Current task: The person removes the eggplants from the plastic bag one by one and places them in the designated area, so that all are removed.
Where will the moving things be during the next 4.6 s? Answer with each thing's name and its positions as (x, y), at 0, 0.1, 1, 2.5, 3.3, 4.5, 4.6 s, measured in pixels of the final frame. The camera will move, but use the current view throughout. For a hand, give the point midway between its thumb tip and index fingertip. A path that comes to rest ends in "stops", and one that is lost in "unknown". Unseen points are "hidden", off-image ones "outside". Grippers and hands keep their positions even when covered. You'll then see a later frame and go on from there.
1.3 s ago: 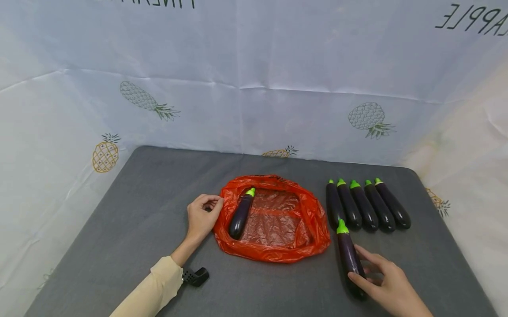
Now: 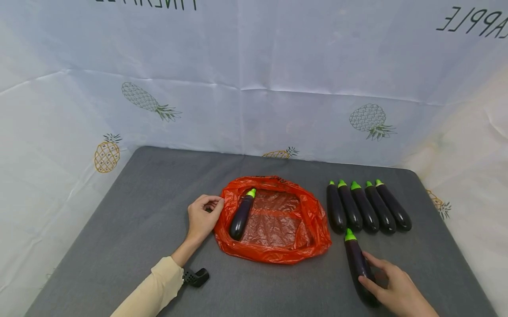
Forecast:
right hand: (361, 269) (361, 267) (362, 263) (346, 240) (322, 229) (279, 221) (274, 221)

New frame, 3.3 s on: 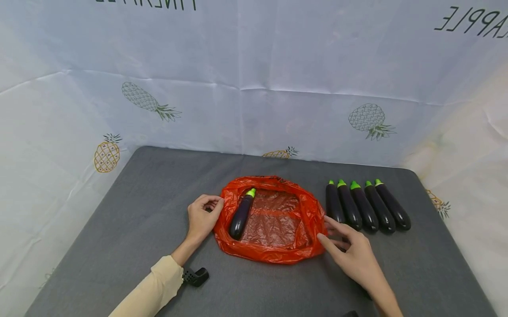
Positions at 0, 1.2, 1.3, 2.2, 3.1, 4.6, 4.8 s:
right hand: (321, 228) (278, 220) (273, 220) (247, 210) stops

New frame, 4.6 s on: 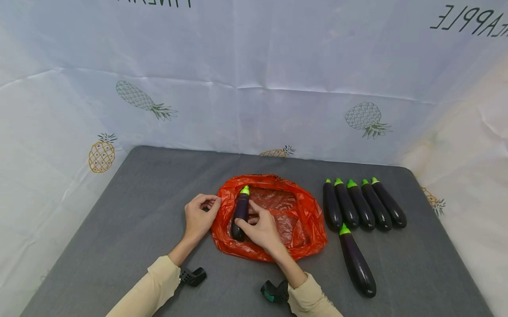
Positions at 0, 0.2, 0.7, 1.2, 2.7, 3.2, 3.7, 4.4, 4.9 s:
purple eggplant with green stem: (241, 214) (242, 213) (246, 212) (249, 213) (270, 218) (288, 221) (317, 227) (358, 240) (380, 256)
right hand: (242, 211) (243, 211) (247, 210) (250, 210) (271, 217) (290, 220) (320, 227) (363, 242) (385, 255)

